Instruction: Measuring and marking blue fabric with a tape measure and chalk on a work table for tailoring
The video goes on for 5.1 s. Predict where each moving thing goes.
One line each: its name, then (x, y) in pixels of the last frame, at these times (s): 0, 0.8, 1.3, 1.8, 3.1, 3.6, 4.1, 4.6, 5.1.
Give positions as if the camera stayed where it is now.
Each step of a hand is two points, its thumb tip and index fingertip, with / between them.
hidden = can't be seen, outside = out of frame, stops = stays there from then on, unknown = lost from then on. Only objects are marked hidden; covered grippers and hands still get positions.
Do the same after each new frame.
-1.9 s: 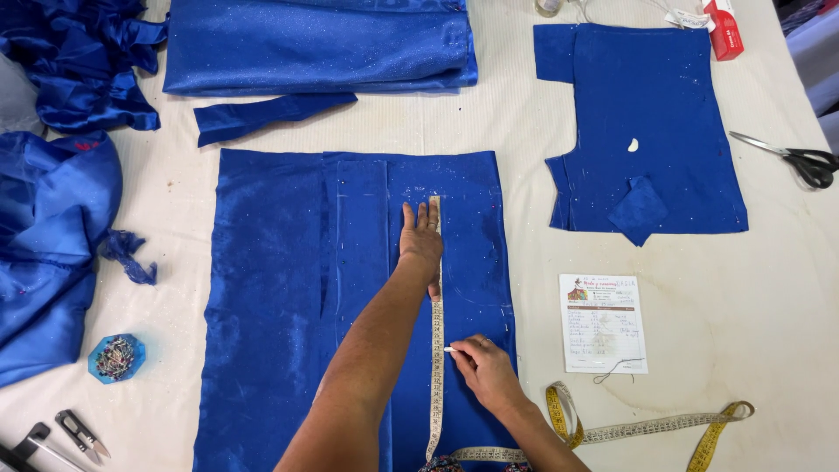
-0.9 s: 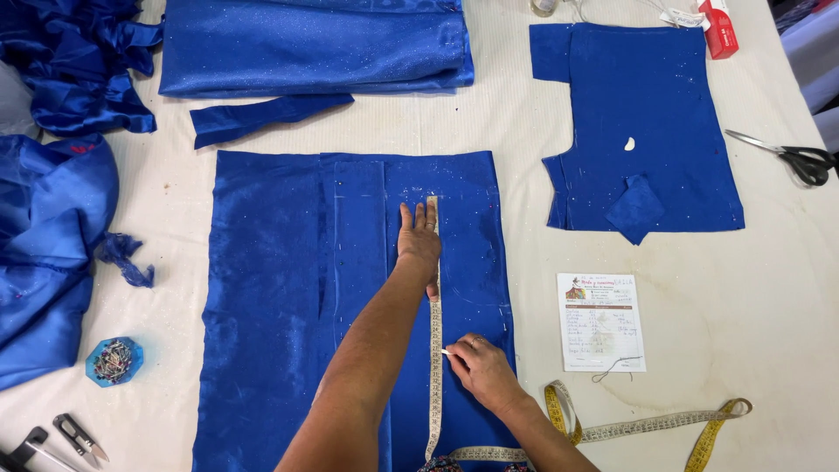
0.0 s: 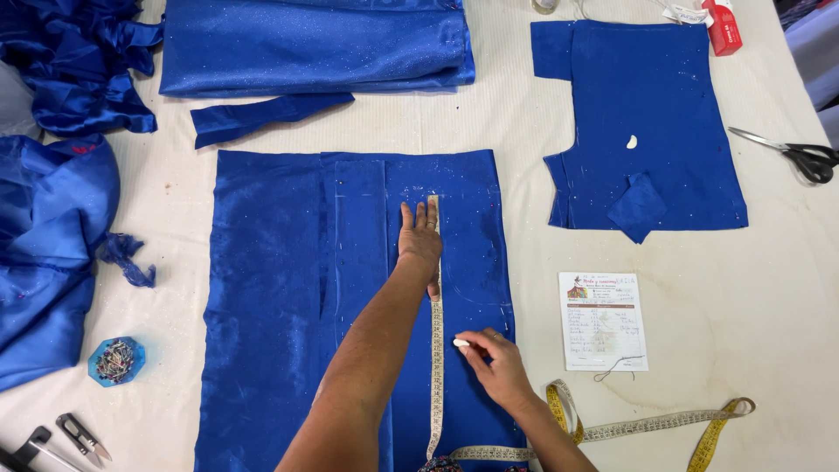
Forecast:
white and yellow tape measure: (498, 454) (495, 453) (494, 452) (492, 452) (494, 452) (494, 451) (496, 453) (496, 452) (525, 454)
small white tailor's chalk: (461, 342) (447, 352) (441, 352) (430, 350) (447, 341) (445, 348) (447, 349) (491, 362) (489, 407)
left hand: (433, 301)/(434, 233) (434, 302)/(435, 232) (433, 301)/(434, 234) (433, 301)/(434, 232) (431, 301)/(431, 232) (431, 300)/(432, 232) (431, 300)/(433, 232) (432, 300)/(433, 232) (427, 291)/(443, 277)
right hand: (463, 348)/(456, 335) (446, 354)/(447, 350) (441, 356)/(441, 350) (431, 354)/(428, 348) (446, 348)/(444, 340) (445, 352)/(445, 347) (448, 352)/(446, 348) (490, 364)/(488, 357) (447, 422)/(445, 430)

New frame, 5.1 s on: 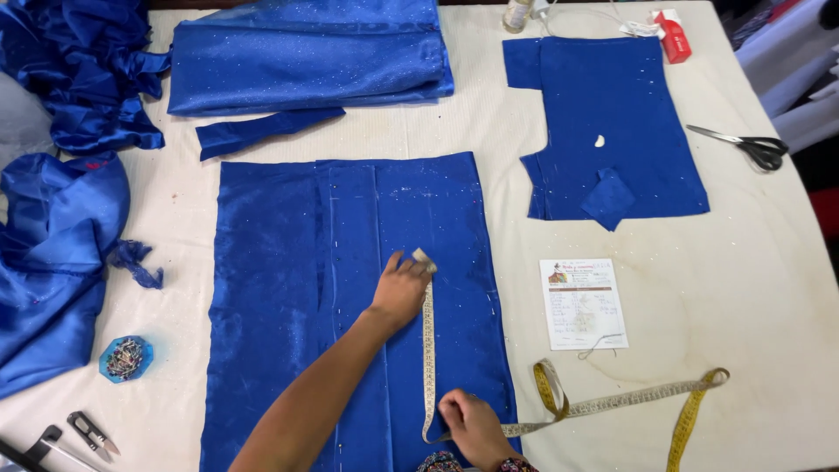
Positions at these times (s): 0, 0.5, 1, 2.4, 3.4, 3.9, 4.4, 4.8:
white and yellow tape measure: (516, 429) (514, 433) (497, 429) (472, 381) (508, 385) (520, 392) (431, 416) (424, 418)
small white tailor's chalk: (480, 385) (479, 435) outside hidden hidden hidden hidden hidden
left hand: (418, 283)/(433, 270) (374, 460)/(361, 455) outside/(465, 454) (304, 423)/(291, 397) (269, 414)/(264, 421) (234, 403)/(239, 413) (229, 410)/(222, 405) (214, 419)/(215, 426)
right hand: (442, 404)/(441, 412) (438, 429)/(442, 436) outside (539, 361)/(528, 353) (432, 391)/(438, 376) (437, 397)/(439, 398) (451, 413)/(448, 417) (446, 416)/(442, 413)

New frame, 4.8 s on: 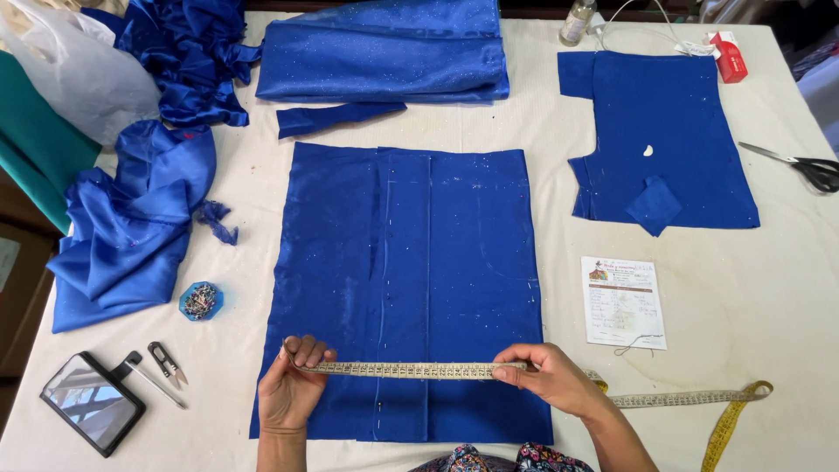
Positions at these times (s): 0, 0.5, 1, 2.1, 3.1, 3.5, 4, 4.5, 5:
white and yellow tape measure: (472, 371) (485, 364) (512, 363) (467, 376) (570, 377) (571, 379) (570, 377) (555, 373) (560, 373)
small white tailor's chalk: hidden hidden hidden hidden hidden hidden hidden (504, 414) (542, 409)
left hand: (287, 347)/(288, 353) (304, 351)/(307, 362) (376, 359)/(380, 364) (309, 371)/(314, 381) (451, 392)/(448, 394) (462, 392)/(454, 396) (461, 392)/(455, 396) (459, 427)/(470, 422) (485, 420)/(484, 414)
right hand: (493, 371)/(488, 371) (514, 365)/(508, 367) (528, 365)/(531, 357) (481, 371)/(472, 376) (478, 381)/(473, 392) (476, 385)/(471, 393) (468, 395)/(464, 398) (483, 423)/(482, 422) (523, 414)/(521, 412)

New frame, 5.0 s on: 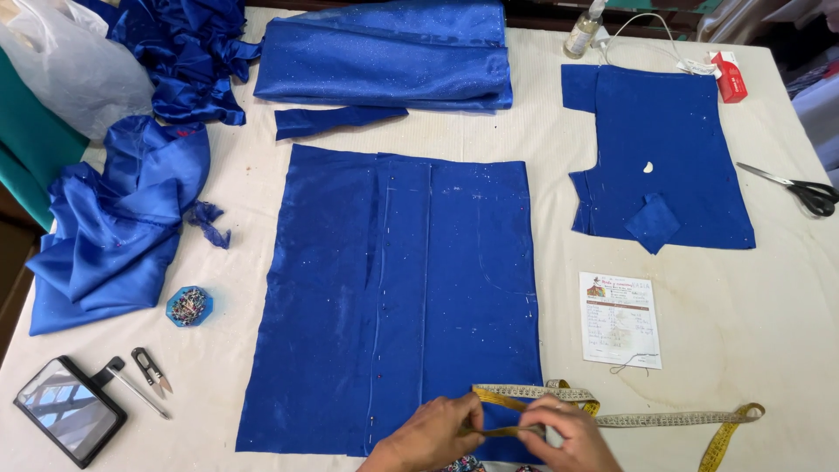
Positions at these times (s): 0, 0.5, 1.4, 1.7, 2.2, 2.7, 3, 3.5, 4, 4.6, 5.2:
white and yellow tape measure: (557, 393) (519, 394) (556, 389) (557, 389) (557, 390) (558, 389) (558, 390) (560, 391) (559, 391) (526, 398) (597, 425)
left hand: (480, 440)/(479, 434) (444, 367)/(451, 355) (381, 327)/(367, 316) (380, 328)/(365, 318) (380, 328)/(365, 320) (406, 332)/(410, 325) (425, 330)/(419, 322) (426, 328)/(415, 325) (417, 328)/(413, 321) (358, 396)/(362, 397) outside
right hand: (518, 435)/(516, 432) (493, 363)/(489, 362) (427, 327)/(428, 329) (424, 326)/(428, 329) (423, 326)/(428, 329) (422, 323)/(430, 330) (428, 324)/(429, 330) (433, 323)/(429, 330) (431, 327)/(427, 329) (543, 403)/(536, 406) outside

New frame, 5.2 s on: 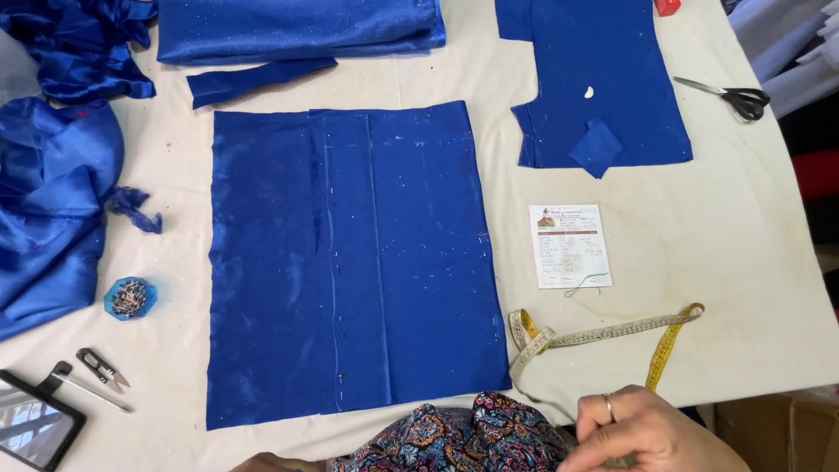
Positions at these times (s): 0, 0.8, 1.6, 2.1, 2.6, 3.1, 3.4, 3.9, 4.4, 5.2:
white and yellow tape measure: (535, 344) (499, 355) (534, 340) (539, 338) (531, 341) (530, 340) (531, 333) (535, 335) (532, 338) (528, 340)

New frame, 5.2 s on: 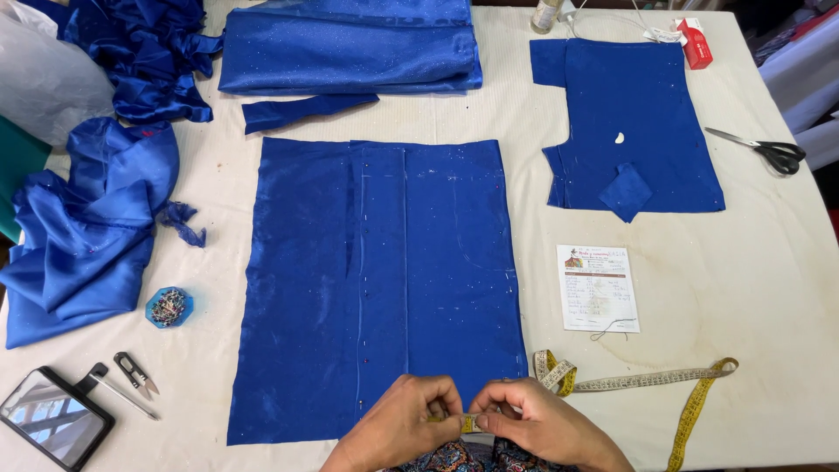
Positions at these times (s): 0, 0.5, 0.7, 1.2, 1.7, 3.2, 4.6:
white and yellow tape measure: (556, 374) (555, 373) (555, 373) (554, 371) (551, 367) (459, 360) (459, 359)
small white tailor's chalk: hidden hidden hidden (491, 407) hidden hidden (414, 305)
left hand: (463, 421)/(457, 426) (462, 418)/(456, 422) (460, 417)/(455, 421) (464, 413)/(456, 410) (433, 391)/(432, 390) (424, 350)/(398, 302) (427, 352)/(402, 300)
right hand: (472, 419)/(470, 424) (470, 416)/(469, 423) (469, 414)/(469, 422) (468, 410)/(473, 419) (471, 382)/(469, 389) (411, 306)/(413, 312) (409, 304)/(413, 312)

